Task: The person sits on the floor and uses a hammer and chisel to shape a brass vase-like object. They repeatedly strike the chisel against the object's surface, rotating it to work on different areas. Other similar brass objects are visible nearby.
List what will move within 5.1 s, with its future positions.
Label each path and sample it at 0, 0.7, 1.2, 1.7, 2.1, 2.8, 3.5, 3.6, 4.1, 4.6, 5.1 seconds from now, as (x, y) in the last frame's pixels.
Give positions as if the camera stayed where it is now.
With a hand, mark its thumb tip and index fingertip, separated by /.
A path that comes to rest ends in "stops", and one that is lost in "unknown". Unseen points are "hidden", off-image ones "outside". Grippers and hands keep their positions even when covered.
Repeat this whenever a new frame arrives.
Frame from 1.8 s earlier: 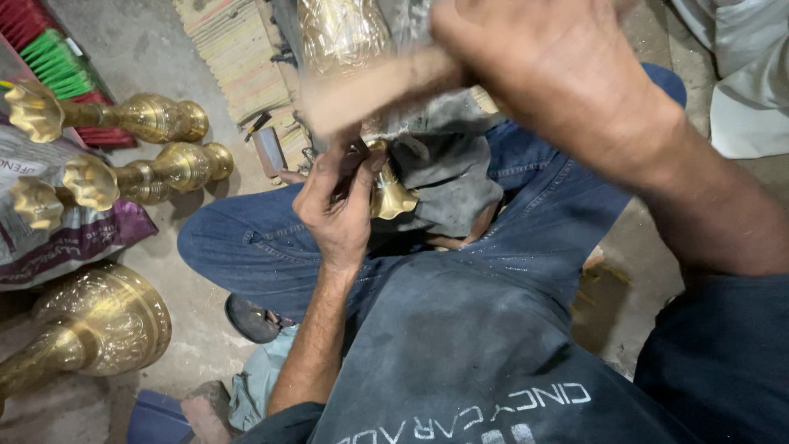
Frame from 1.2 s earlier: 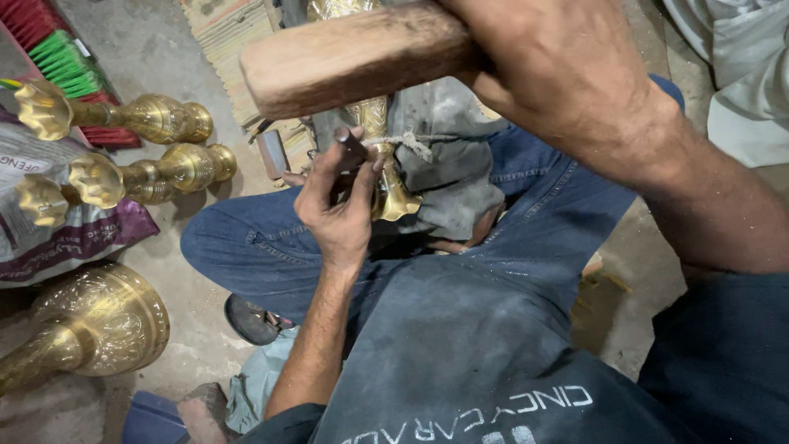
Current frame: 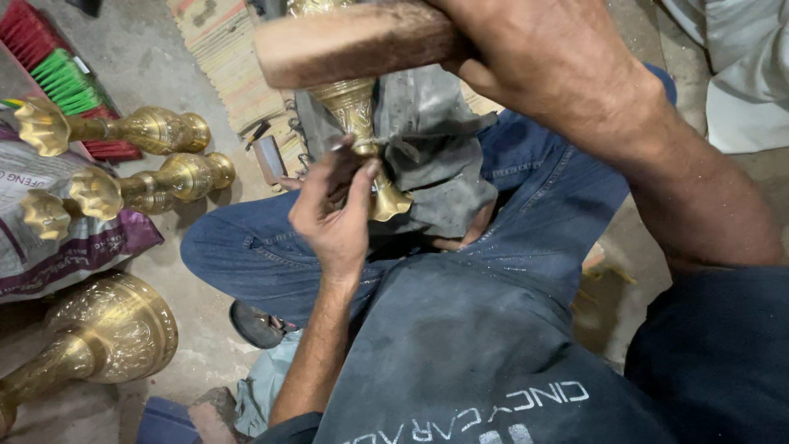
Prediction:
wooden mallet stick: (413, 37) (439, 71) (433, 61) (460, 49) (433, 74) (444, 29) (431, 36) (428, 69) (427, 71) (417, 45) (445, 34)
small metal chisel: (345, 158) (364, 159) (363, 154) (319, 149) (361, 145) (365, 132) stops
left hand: (366, 167)/(340, 146) (375, 167)/(357, 143) (376, 171)/(355, 149) (346, 166)/(322, 148) (371, 164)/(350, 139) (375, 161)/(354, 133) stops
right hand: (462, 43)/(438, 1) (473, 53)/(467, 28) (463, 68)/(461, 37) (485, 60)/(482, 29) (460, 78)/(435, 42) (441, 70)/(433, 40) (445, 82)/(436, 54) (443, 67)/(441, 44) (457, 73)/(443, 34) (437, 71)/(434, 30) (456, 75)/(441, 39)

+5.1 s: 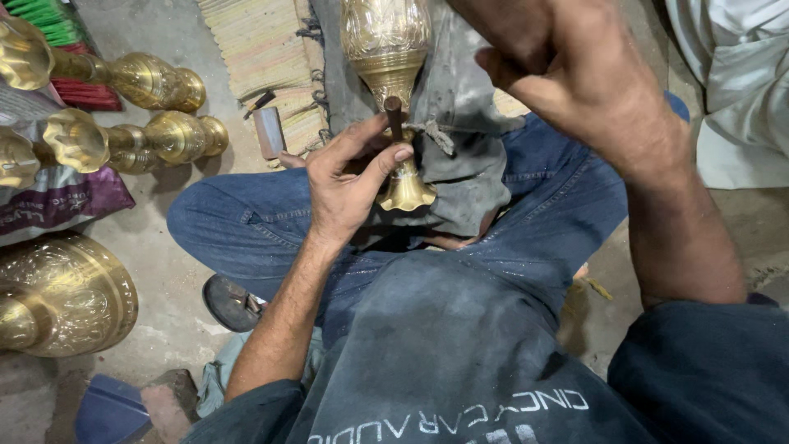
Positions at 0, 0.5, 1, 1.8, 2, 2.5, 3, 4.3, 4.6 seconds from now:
wooden mallet stick: (512, 25) (473, 61) (488, 64) (499, 20) (496, 20) (472, 37) (495, 63) (488, 44) outside
small metal chisel: (394, 120) (394, 124) (390, 126) (397, 108) (397, 110) (400, 117) (397, 134) (411, 119) (323, 118)
left hand: (402, 153)/(387, 118) (402, 155)/(388, 118) (397, 152)/(385, 124) (406, 142)/(386, 114) (405, 145)/(386, 116) (407, 151)/(390, 123) (408, 161)/(387, 132) (416, 154)/(399, 121) (350, 133)/(331, 106)
right hand: (510, 69)/(510, 28) (502, 70)/(514, 30) (516, 67)/(520, 39) (512, 63)/(513, 21) (499, 63)/(520, 15) (508, 67)/(507, 23) (510, 75)/(505, 38) (505, 84)/(502, 28) (444, 37)/outside

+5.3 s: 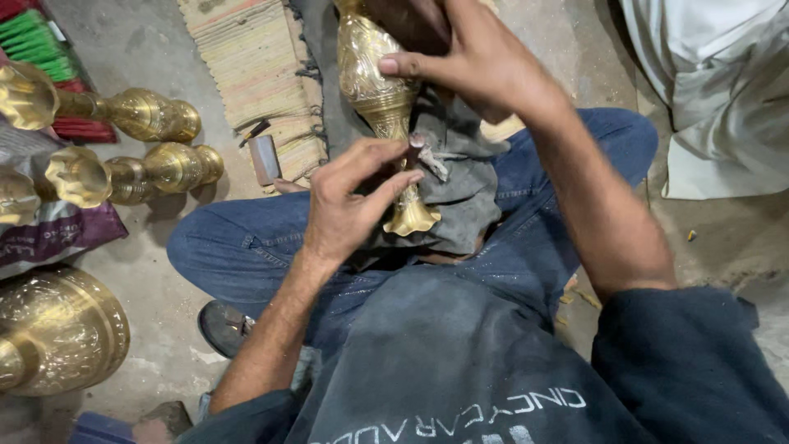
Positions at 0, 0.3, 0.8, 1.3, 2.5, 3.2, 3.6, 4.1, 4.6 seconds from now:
wooden mallet stick: (413, 25) (452, 76) (499, 100) (517, 82) (505, 111) (513, 96) (503, 109) (533, 94) (520, 105)
small metal chisel: (413, 150) (414, 151) (419, 142) (417, 141) (415, 148) (415, 149) (415, 149) (407, 145) (430, 141)
engraved brass vase: (383, 96) (393, 112) stops
left hand: (413, 178)/(403, 145) (417, 177)/(405, 145) (420, 170)/(408, 140) (417, 171)/(409, 139) (415, 173)/(407, 140) (410, 173)/(407, 142) (412, 175)/(409, 142) (411, 168)/(403, 135) (426, 167)/(417, 136)
right hand: (394, 71)/outside (469, 119)/(476, 63) (526, 112)/(524, 84) (521, 121)/(525, 89) (530, 118)/(540, 100) (513, 124)/(541, 95) (527, 129)/(536, 91) (522, 119)/(545, 80) (519, 129)/(542, 97)

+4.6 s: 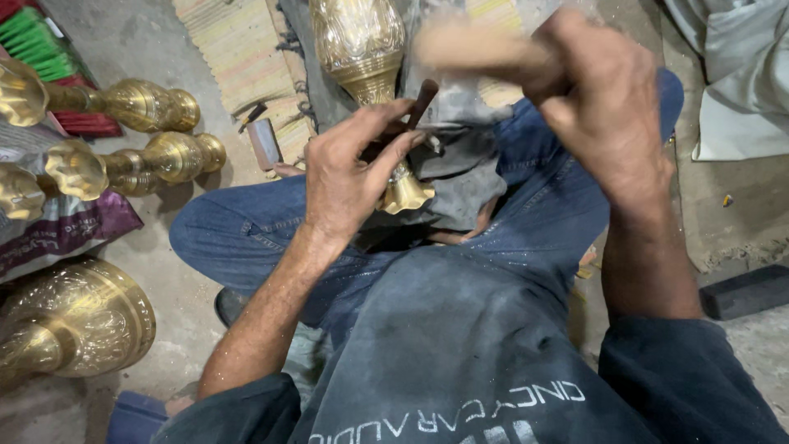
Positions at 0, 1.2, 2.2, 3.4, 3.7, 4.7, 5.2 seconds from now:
wooden mallet stick: (518, 59) (482, 58) (468, 68) (439, 66) (369, 3) (475, 18) (524, 38)
small metal chisel: (419, 107) (402, 125) (381, 138) (369, 138) (289, 149) (404, 114) (416, 114)
left hand: (417, 137)/(404, 103) (398, 154)/(387, 123) (392, 158)/(380, 131) (386, 156)/(379, 142) (309, 158)/(294, 135) (408, 149)/(392, 111) (416, 148)/(407, 107)
right hand: (519, 87)/(542, 47) (523, 91)/(531, 47) (496, 62)/(494, 34) (468, 62)/(455, 13) (343, 63)/outside (464, 67)/outside (517, 73)/(539, 32)

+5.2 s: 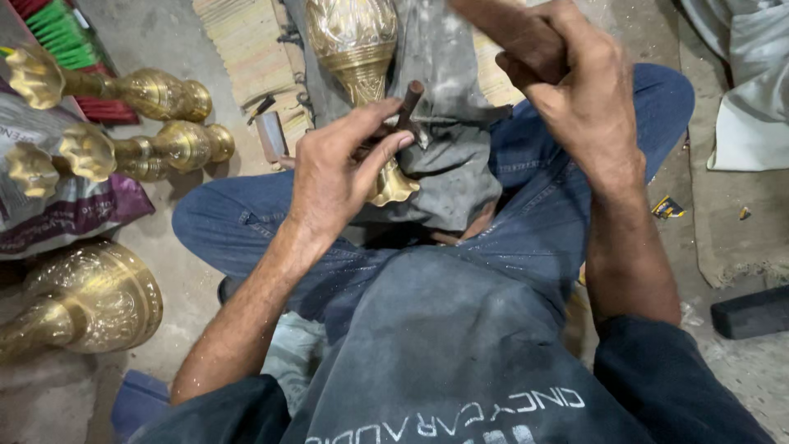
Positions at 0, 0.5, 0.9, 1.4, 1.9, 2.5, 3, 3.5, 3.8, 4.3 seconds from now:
wooden mallet stick: (520, 32) (521, 38) (485, 74) (483, 52) (483, 68) (517, 27) (512, 37) (485, 67) (484, 57) (466, 36)
small metal chisel: (408, 107) (408, 106) (400, 114) (393, 113) (391, 115) (392, 109) (391, 108) (386, 117) stops
left hand: (408, 141)/(400, 100) (408, 141)/(396, 104) (404, 144)/(390, 106) (395, 145)/(379, 109) (397, 142)/(380, 111) (396, 143)/(382, 107) (397, 143)/(383, 107) (393, 145)/(376, 113) (391, 146)/(375, 111) (388, 150)/(372, 116)
right hand: (514, 68)/(535, 26) (523, 91)/(526, 55) (515, 85)/(518, 41) (514, 85)/(516, 40) (514, 82)/(517, 43) (510, 59)/(517, 4) (507, 78)/(502, 45) (525, 77)/(520, 37) (535, 69)/(528, 31) (516, 71)/(512, 43)

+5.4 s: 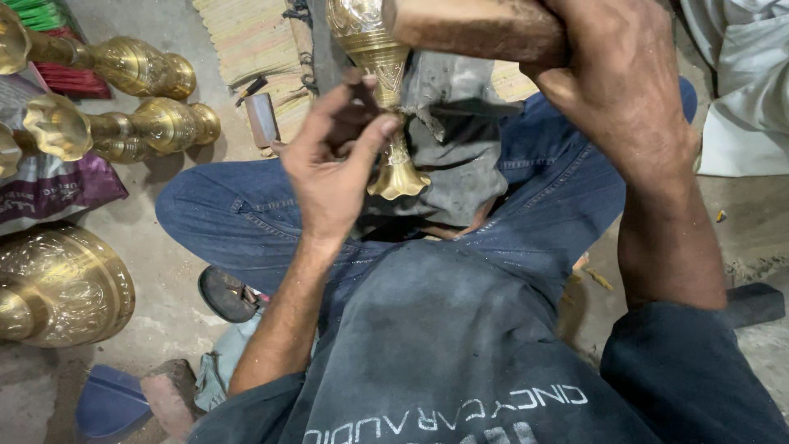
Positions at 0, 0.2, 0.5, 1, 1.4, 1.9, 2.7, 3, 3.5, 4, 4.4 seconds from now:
wooden mallet stick: (505, 27) (495, 34) (546, 16) (498, 22) (516, 25) (483, 13) outside outside (502, 12) (477, 37) (457, 43)
small metal chisel: (367, 99) (387, 101) (387, 100) (386, 99) (387, 98) (311, 98) (377, 116) (387, 108) (394, 95) (388, 117) (389, 120)
engraved brass vase: (377, 57) (377, 57) (377, 57) (377, 57) (377, 57) (377, 57) (373, 55) (392, 45) stops
left hand: (384, 126)/(358, 89) (397, 128)/(371, 97) (396, 130)/(373, 93) (393, 130)/(374, 94) (396, 127)/(374, 91) (346, 112)/(319, 78) (390, 132)/(370, 102) (398, 130)/(376, 98) (400, 128)/(378, 96) (395, 133)/(377, 121) (397, 137)/(378, 113)
right hand: (544, 61)/(545, 15) (544, 58)/(537, 12) (538, 51)/(542, 14) (557, 69)/(552, 18) (554, 74)/(553, 29) (470, 57)/(479, 7) (403, 34)/(442, 28) (501, 21)/(519, 4) (539, 42)/(546, 18) (521, 51)/(544, 23) (524, 45)/(552, 22)

